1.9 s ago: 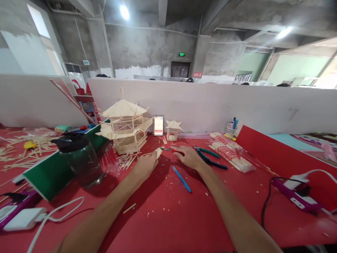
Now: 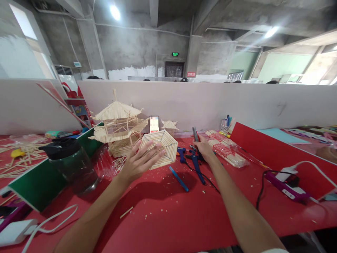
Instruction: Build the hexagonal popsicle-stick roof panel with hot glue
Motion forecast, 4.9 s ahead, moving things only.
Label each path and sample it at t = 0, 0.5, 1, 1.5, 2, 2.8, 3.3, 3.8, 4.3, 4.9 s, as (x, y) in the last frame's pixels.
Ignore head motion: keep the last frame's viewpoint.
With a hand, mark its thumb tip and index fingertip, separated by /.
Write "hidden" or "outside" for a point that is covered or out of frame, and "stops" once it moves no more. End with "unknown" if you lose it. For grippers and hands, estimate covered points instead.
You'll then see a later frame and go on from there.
hexagonal wooden stick panel: (162, 148) (160, 146) (158, 150) (158, 150) (161, 150) (162, 149) (156, 147) (148, 146) stops
dark utility knife: (196, 138) (183, 142) (181, 145) (182, 144) (184, 144) (185, 144) (180, 146) (173, 144) (170, 149) (170, 144)
left hand: (152, 159)/(165, 153) (146, 154)/(161, 146) (147, 145)/(146, 143) (147, 146)/(146, 145) (148, 150)/(148, 142) (149, 152)/(150, 141) (151, 149)/(150, 144) (145, 148)/(142, 143) stops
right hand: (192, 142)/(191, 139) (172, 146)/(173, 143) (171, 149)/(173, 146) (172, 150)/(174, 147) (173, 147)/(175, 145) (175, 146)/(177, 144) (169, 146)/(172, 144) (171, 146)/(168, 143) (173, 156)/(166, 146) (173, 154)/(168, 141)

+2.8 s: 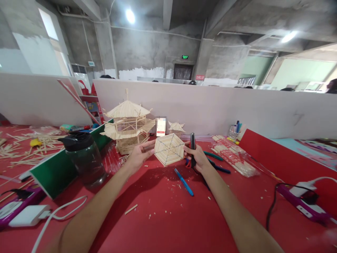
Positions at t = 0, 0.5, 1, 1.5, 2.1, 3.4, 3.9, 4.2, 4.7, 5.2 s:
hexagonal wooden stick panel: (169, 150) (164, 147) (156, 146) (156, 145) (155, 145) (157, 147) (162, 149) stops
dark utility knife: (193, 146) (187, 148) (180, 145) (177, 150) (177, 145) (178, 148) (186, 147) (190, 145) (204, 139) (206, 142)
left hand: (156, 151)/(158, 141) (159, 149)/(158, 144) (152, 147)/(150, 142) (152, 146)/(150, 141) (151, 147)/(149, 142) (152, 149)/(150, 146) (157, 151)/(155, 145) (159, 152)/(157, 145) (158, 152)/(154, 143) (158, 152)/(155, 142)
right hand: (182, 147)/(184, 145) (177, 147)/(179, 145) (178, 147)/(176, 145) (180, 158)/(173, 147) (180, 155)/(175, 142) (179, 151)/(178, 149) (185, 152)/(182, 147) (186, 151)/(183, 147) (202, 138)/(203, 141) (204, 148)/(206, 141)

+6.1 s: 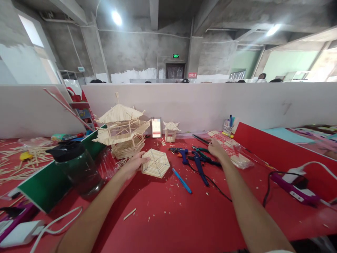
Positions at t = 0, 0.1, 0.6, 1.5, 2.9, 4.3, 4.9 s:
hexagonal wooden stick panel: (155, 163) (156, 170) (158, 185) stops
dark utility knife: (203, 140) (203, 143) (202, 147) stops
short wooden stick: hidden hidden (147, 156) (147, 156) (147, 156) hidden (154, 160)
left hand: (153, 159)/(151, 155) (153, 164)/(151, 159) (149, 170)/(146, 168) (135, 161)/(138, 160) (146, 164)/(147, 167) unknown
right hand: (208, 145)/(204, 140) (209, 148)/(205, 144) (202, 147)/(201, 147) (182, 168)/(183, 167) (223, 149)/(219, 147) (199, 140)/(197, 140) (169, 165)/(167, 167)

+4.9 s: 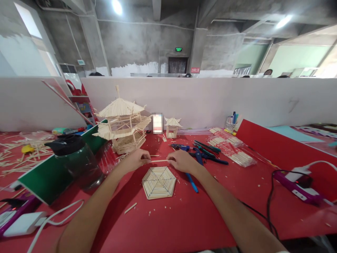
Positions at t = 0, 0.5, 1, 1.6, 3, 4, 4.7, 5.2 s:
hexagonal wooden stick panel: (159, 183) (159, 183) (159, 162) (159, 163) (156, 180) stops
long wooden stick: (160, 161) (157, 165) (161, 148) (162, 149) (159, 165) stops
left hand: (152, 161)/(150, 163) (155, 174)/(150, 170) (153, 151)/(153, 150) (153, 151)/(155, 149) (152, 165)/(152, 167) (150, 166)/(151, 168) (149, 164)/(150, 168) (149, 163)/(152, 166)
right hand: (169, 161)/(168, 163) (166, 166)/(163, 168) (169, 150)/(167, 150) (171, 151)/(168, 150) (167, 164)/(164, 167) stops

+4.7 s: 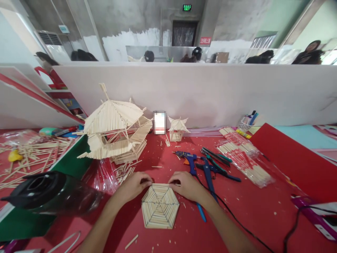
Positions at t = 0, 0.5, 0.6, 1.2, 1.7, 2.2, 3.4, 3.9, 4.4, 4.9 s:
hexagonal wooden stick panel: (160, 206) (160, 206) (160, 206) (160, 206) (160, 206) (160, 206) (161, 209) (158, 199) stops
long wooden stick: (161, 184) (162, 184) (163, 184) (164, 184) (165, 184) (164, 184) (162, 185) (157, 178) stops
right hand: (170, 185)/(167, 187) (173, 185)/(167, 186) (173, 185)/(166, 186) (173, 185)/(167, 185) (174, 184)/(168, 185) (174, 184)/(168, 186) (169, 185)/(167, 186) (164, 177)/(162, 178) stops

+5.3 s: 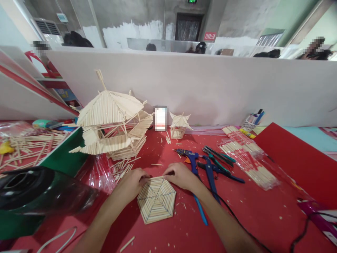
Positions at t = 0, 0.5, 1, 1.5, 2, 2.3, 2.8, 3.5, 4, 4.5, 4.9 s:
blue marker pen: (201, 211) (201, 211) (201, 211) (201, 211) (201, 211) (201, 211) (201, 211) (201, 211) (201, 211) (190, 165) (177, 162)
long wooden stick: (157, 177) (160, 177) (156, 177) (156, 176) (156, 177) (157, 177) (158, 177) (163, 177) (167, 175) stops
left hand: (148, 178)/(151, 179) (155, 177)/(160, 181) (147, 178)/(151, 178) (146, 175)/(148, 177) (145, 177)/(149, 180) (144, 178)/(149, 181) (148, 179)/(153, 179) (154, 179)/(160, 180) (155, 177)/(159, 180) (152, 178)/(159, 181) (150, 179)/(159, 182)
right hand: (164, 177)/(161, 178) (163, 177)/(161, 177) (163, 176)/(161, 177) (164, 175)/(161, 176) (164, 176)/(162, 177) (164, 176)/(162, 178) (164, 176)/(162, 177) (169, 176)/(163, 178) (188, 184)/(195, 185) (189, 168)/(185, 167) (177, 164)/(176, 163)

